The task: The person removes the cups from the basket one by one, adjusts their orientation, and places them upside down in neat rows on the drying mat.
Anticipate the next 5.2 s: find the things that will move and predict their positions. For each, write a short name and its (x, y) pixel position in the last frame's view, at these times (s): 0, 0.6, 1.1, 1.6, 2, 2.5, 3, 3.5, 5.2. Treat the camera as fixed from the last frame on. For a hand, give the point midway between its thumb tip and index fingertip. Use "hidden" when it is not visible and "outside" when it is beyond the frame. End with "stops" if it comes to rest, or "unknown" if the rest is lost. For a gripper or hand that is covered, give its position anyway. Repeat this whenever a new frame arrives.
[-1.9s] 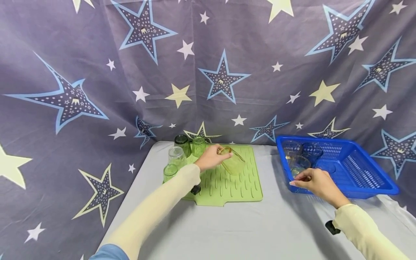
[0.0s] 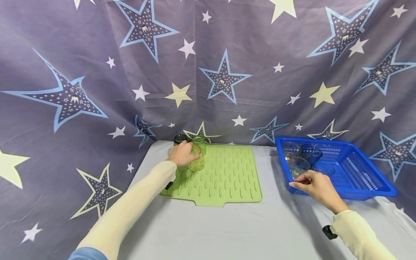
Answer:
light blue glass cup: (324, 170) (324, 170) (324, 170) (324, 170) (324, 170) (324, 170) (324, 170) (320, 173) (332, 173)
left hand: (192, 149) (194, 150) (195, 149) (216, 155) (254, 174) (279, 184) (285, 182) stops
right hand: (285, 183) (286, 183) (285, 180) (285, 173) (295, 166) (321, 167) (330, 172) (328, 175) (340, 176)

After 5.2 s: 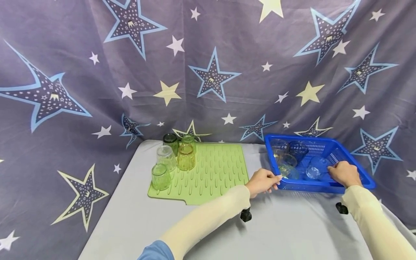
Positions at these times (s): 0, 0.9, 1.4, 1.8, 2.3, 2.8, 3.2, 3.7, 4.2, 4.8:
light blue glass cup: (318, 169) (310, 162) (305, 158) (291, 159) (275, 163) (264, 167) (260, 169) (252, 169) (232, 167) (205, 170)
left hand: (274, 180) (255, 172) (246, 169) (240, 167) (242, 166) (246, 169) (244, 168) (238, 166) (220, 160) (199, 162)

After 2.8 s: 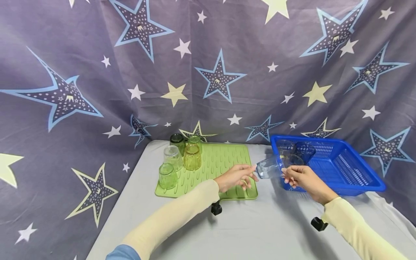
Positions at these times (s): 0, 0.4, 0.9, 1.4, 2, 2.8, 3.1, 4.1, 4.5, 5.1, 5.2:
light blue glass cup: (270, 168) (265, 169) (257, 169) (237, 167) (211, 169) (190, 173) (188, 174) stops
left hand: (251, 169) (250, 168) (244, 166) (226, 160) (205, 162) (186, 169) (184, 170) (185, 167) (189, 162) (216, 165) (223, 167)
right hand: (276, 172) (269, 173) (270, 173) (276, 176) (279, 180) (279, 181) (279, 180) (279, 180) (274, 173) (270, 165) (270, 164)

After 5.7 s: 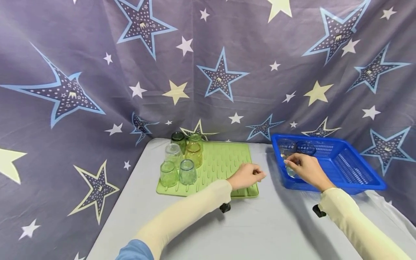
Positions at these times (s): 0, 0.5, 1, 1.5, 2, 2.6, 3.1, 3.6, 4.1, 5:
pale green glass cup: hidden (297, 172) (297, 172) (297, 172) (297, 171) (301, 171) (319, 171) (316, 164) (298, 161) (291, 159)
left hand: (259, 176) (278, 177) (282, 177) (282, 177) (282, 177) (282, 177) (281, 177) (277, 169) (282, 163) (274, 154)
right hand: (278, 161) (288, 159) (310, 161) (312, 169) (299, 172) (307, 176) (324, 172) (322, 169) (304, 166) (293, 169)

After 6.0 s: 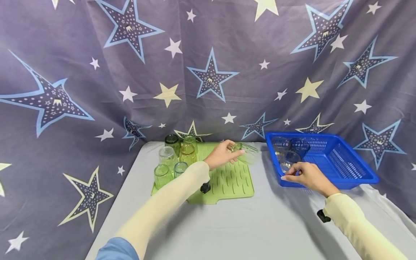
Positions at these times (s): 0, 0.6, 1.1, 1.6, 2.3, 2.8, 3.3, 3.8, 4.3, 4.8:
pale green glass cup: (242, 152) (221, 148) (209, 146) (206, 145) stops
left hand: (235, 147) (214, 142) (205, 140) (203, 139) (201, 144) (201, 144) (199, 142) (208, 144) (238, 161) (267, 174)
right hand: (278, 177) (278, 177) (279, 176) (279, 177) (279, 177) (279, 176) (279, 176) (279, 172) (283, 168) (285, 167)

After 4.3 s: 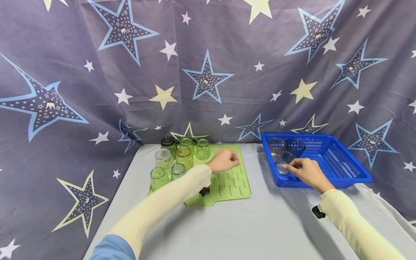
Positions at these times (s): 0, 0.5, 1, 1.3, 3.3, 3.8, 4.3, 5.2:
smoky gray glass cup: (296, 148) (296, 148) (296, 148) (296, 148) hidden hidden hidden (275, 157)
left hand: (234, 162) (263, 175) (273, 177) (273, 177) (272, 181) (272, 180) (271, 177) (259, 162)

